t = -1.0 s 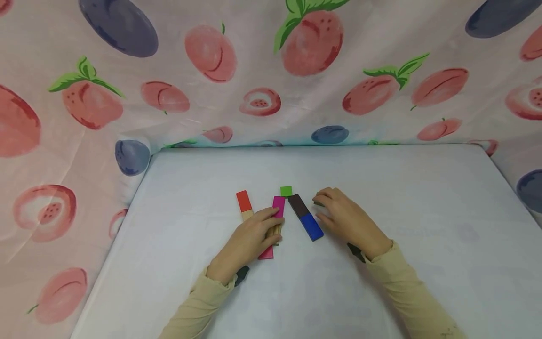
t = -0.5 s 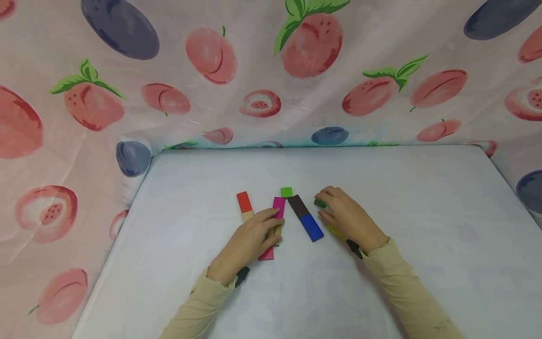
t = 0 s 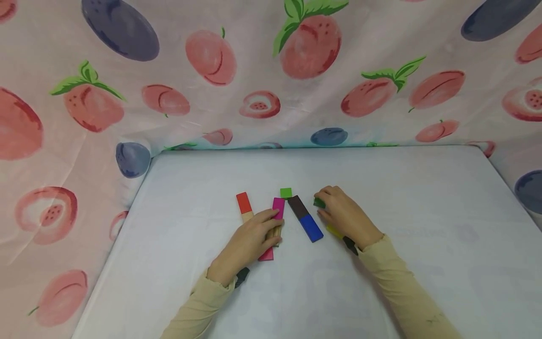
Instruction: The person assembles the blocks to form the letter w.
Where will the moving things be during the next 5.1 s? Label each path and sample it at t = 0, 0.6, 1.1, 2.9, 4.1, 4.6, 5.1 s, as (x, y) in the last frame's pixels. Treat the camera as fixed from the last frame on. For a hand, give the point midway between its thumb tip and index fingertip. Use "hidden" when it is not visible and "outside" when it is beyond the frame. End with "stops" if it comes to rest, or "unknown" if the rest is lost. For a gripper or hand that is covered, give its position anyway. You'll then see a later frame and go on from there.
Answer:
dark green square block: (319, 202) (321, 202) (322, 203) (326, 222) (327, 236) (327, 240) (326, 244)
right hand: (319, 205) (321, 204) (320, 205) (326, 225) (327, 240) (327, 244) (327, 247)

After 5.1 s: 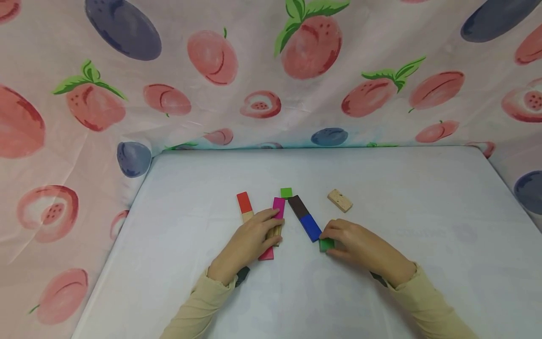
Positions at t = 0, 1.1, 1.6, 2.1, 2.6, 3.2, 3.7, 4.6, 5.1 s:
right hand: (327, 247) (326, 248) (331, 240) (337, 233) (340, 231) (340, 230) (339, 229) (336, 220) (336, 215)

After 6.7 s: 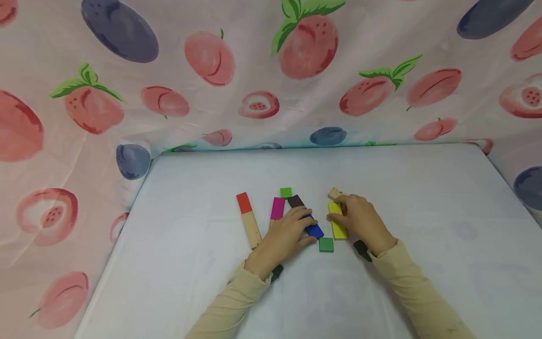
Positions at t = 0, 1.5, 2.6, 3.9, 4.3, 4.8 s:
right hand: (333, 210) (334, 212) (335, 190) (335, 189) stops

